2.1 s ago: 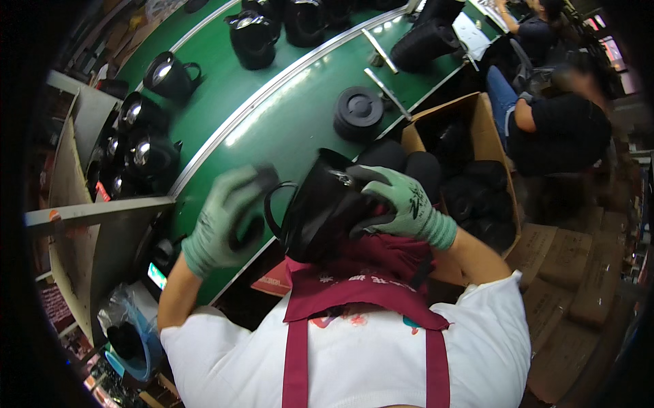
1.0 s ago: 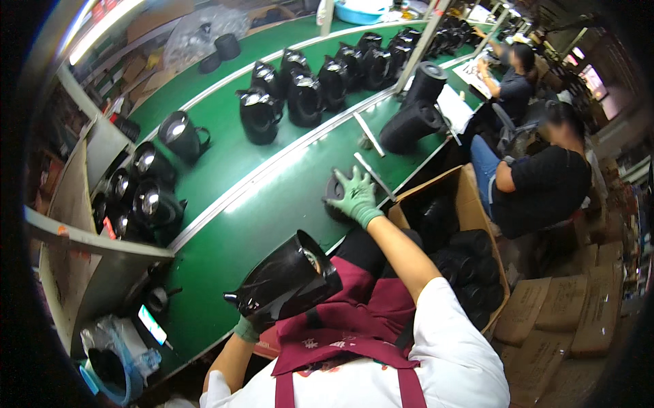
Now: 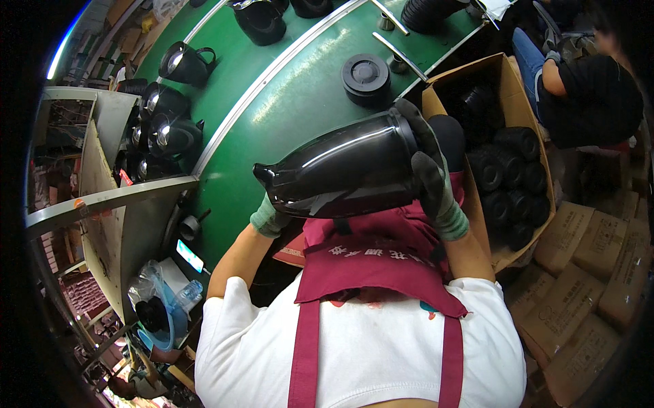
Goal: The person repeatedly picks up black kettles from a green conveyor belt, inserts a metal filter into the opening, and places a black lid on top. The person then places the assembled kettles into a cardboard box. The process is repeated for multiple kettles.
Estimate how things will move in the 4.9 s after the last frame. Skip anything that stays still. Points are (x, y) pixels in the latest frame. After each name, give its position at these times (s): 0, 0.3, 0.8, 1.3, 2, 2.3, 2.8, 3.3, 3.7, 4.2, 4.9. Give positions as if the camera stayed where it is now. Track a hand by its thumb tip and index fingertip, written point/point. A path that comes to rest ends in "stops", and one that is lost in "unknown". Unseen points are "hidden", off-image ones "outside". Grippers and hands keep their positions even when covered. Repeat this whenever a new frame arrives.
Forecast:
black kettle: (339, 168) (345, 166) (340, 172) (346, 170) (350, 176) (350, 175) (360, 182) (370, 186) (383, 208) (406, 197) (429, 204)
round black base cap: (411, 148) (415, 146) (406, 158) (412, 151) (433, 161) (440, 158) (440, 167) hidden hidden hidden (436, 184)
left hand: (296, 181)/(310, 166) (298, 175)/(303, 154) (310, 179)/(323, 167) (314, 178)/(332, 172) (308, 175)/(309, 151) (304, 161)/(313, 137) (314, 185)/(314, 141) (335, 189)/(355, 150) (360, 198)/(391, 148) (393, 237)/(395, 198) (399, 219)/(405, 154)
right hand: (414, 160)/(406, 108) (416, 137)/(405, 104) (406, 183)/(406, 119) (404, 178)/(403, 106) (422, 161)/(419, 125) (454, 163)/(441, 127) (420, 159)/(421, 126) (398, 184)/(400, 146) (402, 197)/(392, 170) (407, 198)/(398, 169) (455, 175)/(464, 144)

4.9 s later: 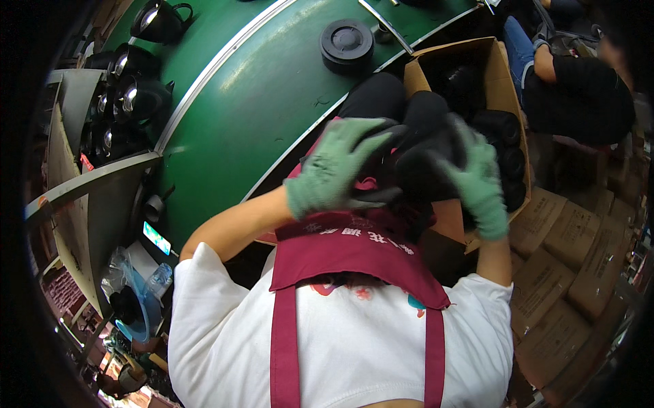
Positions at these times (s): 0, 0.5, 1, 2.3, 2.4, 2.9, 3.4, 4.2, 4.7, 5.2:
black kettle: (417, 184) (405, 157) (409, 173) (409, 173) (409, 173) (409, 173) (409, 173) (378, 195) (267, 97) (220, 12)
round black base cap: (424, 163) (413, 137) (412, 147) (391, 148) (385, 144) (340, 126) (352, 157) (379, 176) (232, 62) hidden
metal T-handle wrench: (385, 28) (385, 26) (435, 119) (410, 133) (401, 127) (378, 131) (356, 135) (376, 40) stops
left hand: (388, 198)/(402, 132) (408, 175)/(408, 102) (417, 120)/(410, 105) (417, 69)/(420, 34) (412, 74)/(396, 33) (371, 126)/(360, 118) (340, 137)/(363, 113) (352, 212)/(372, 173) (212, 93)/(236, 84) (168, 32)/(162, 17)
right hand: (444, 155)/(455, 124) (389, 39)/(397, 32) (440, 134)/(431, 114) (413, 93)/(420, 73) (393, 98)/(392, 77) (326, 88)/(328, 77) (375, 117)/(385, 120) (385, 42)/(403, 35) (336, 135)/(332, 103) (220, 12)/(239, 3)

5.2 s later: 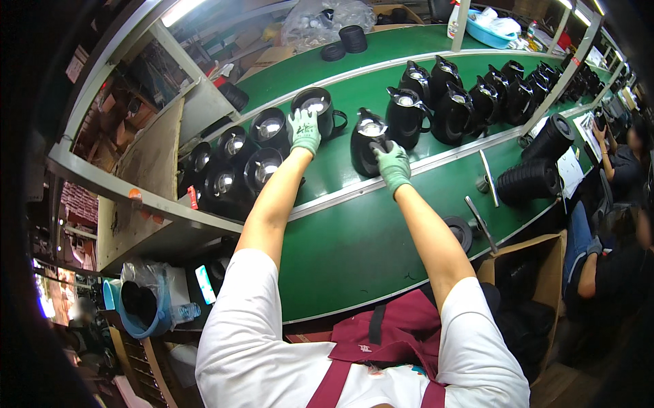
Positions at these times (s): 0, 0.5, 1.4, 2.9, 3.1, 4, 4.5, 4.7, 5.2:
black kettle: (369, 145) (372, 160) stops
black kettle: (316, 113) (335, 211) (389, 321) (388, 335) (406, 335) (393, 320) (384, 335) (392, 335) (401, 339)
round black base cap: (458, 234) (458, 234) (458, 234) (454, 340) (455, 336) (459, 316) (447, 343) (456, 347) (467, 345)
left hand: (315, 129)/(315, 110) (329, 244)/(344, 230) (350, 300)/(367, 296) (345, 316)/(356, 300) (359, 322)/(367, 305) (357, 326)/(362, 302) (351, 313)/(359, 295) (364, 322)/(373, 304) (372, 325)/(386, 306)
right hand: (369, 145)/(383, 142) (357, 239)/(344, 207) (434, 338)/(444, 322) (422, 351)/(436, 298) (411, 323)/(423, 281) (463, 322)/(454, 297) (438, 336)/(434, 304) (453, 337)/(450, 303) (448, 332)/(449, 305)

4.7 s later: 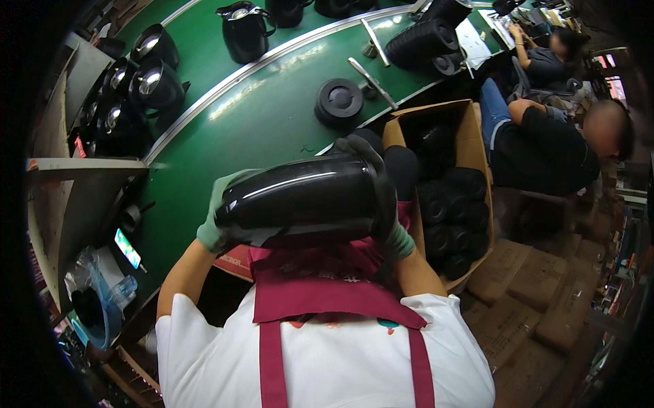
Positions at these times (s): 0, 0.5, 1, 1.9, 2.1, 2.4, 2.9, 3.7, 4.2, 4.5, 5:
black kettle: (301, 202) (313, 206) (308, 202) (369, 186) (385, 193) (385, 214) (381, 214) (360, 222) stops
round black base cap: (380, 194) (395, 196) (389, 197) hidden hidden hidden (393, 194) (378, 184) (377, 197) (381, 203) hidden
metal T-handle wrench: (372, 85) (372, 85) (372, 85) (372, 85) (372, 85) (372, 85) (372, 85) (389, 143) (394, 177) (397, 187) (369, 198)
left hand: (263, 194)/(269, 172) (270, 192)/(279, 163) (274, 181)/(279, 167) (313, 208)/(319, 132) (339, 245)/(347, 190) (357, 259)/(363, 227) (345, 234)/(358, 188) (349, 178)/(358, 142) (382, 172)/(378, 162) (366, 177)/(367, 168) (384, 163)/(392, 139)
right hand: (367, 175)/(352, 139) (364, 180)/(357, 151) (374, 176)/(367, 151) (371, 197)/(375, 168) (365, 205)/(379, 172) (372, 210)/(385, 178) (390, 197)/(401, 167) (412, 163)/(407, 147) (396, 192)/(405, 166) (413, 189)/(408, 168) (381, 185)/(387, 166)

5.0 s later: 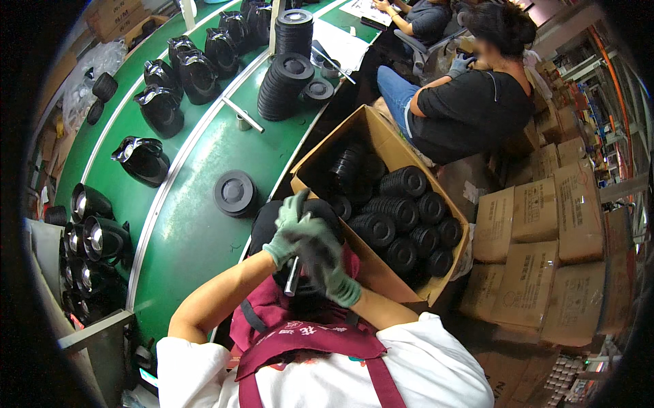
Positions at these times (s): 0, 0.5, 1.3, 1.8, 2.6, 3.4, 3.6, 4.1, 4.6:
black kettle: (307, 291) (307, 291) (307, 291) (293, 304) (152, 177) (130, 171) stops
black kettle: (106, 240) (106, 240) (106, 240) (106, 240) (106, 240) (159, 263) (190, 271) (244, 306) (215, 293)
round black base cap: hidden hidden (305, 267) (295, 283) hidden hidden hidden hidden hidden
metal T-handle wrench: (296, 265) (302, 254) (310, 236) (259, 160) (237, 173) stops
left hand: (310, 215)/(305, 190) (296, 265)/(278, 263) (293, 244)/(303, 210) (292, 322)/(283, 282) (141, 197)/(151, 186) (154, 301)/(143, 287) (181, 313)/(157, 277) (212, 324)/(209, 292) (213, 315)/(212, 296)
right hand: (296, 252)/(290, 234) (274, 231)/(276, 223) (333, 229)/(333, 222) (269, 168)/(277, 152) (156, 179)/(162, 168) (192, 270)/(170, 266) (227, 273)/(217, 239) (278, 283)/(262, 260) (225, 220)/(220, 195)

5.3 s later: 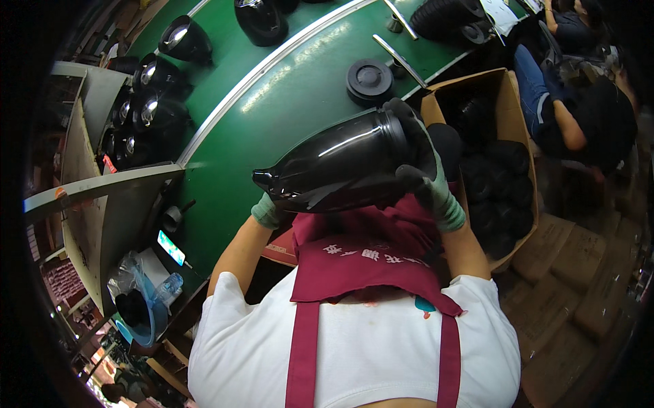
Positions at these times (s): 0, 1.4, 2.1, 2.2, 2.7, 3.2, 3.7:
black kettle: (332, 165) (364, 188) (363, 191) (361, 177) (367, 185) (381, 180) (401, 136)
round black base cap: (401, 141) (436, 182) (444, 190) (437, 171) (446, 182) (439, 190) (455, 142)
left hand: (303, 191)/(309, 169) (316, 163)/(323, 144) (315, 170)/(322, 145) (317, 157)/(330, 142) (328, 168)/(337, 140) (334, 156)/(354, 148) (358, 130)/(367, 111)
right hand: (392, 178)/(395, 111) (433, 185)/(430, 138) (426, 168)/(423, 138) (426, 165)/(429, 135) (435, 169)/(438, 136) (440, 152)/(440, 126) (467, 136)/(454, 109)

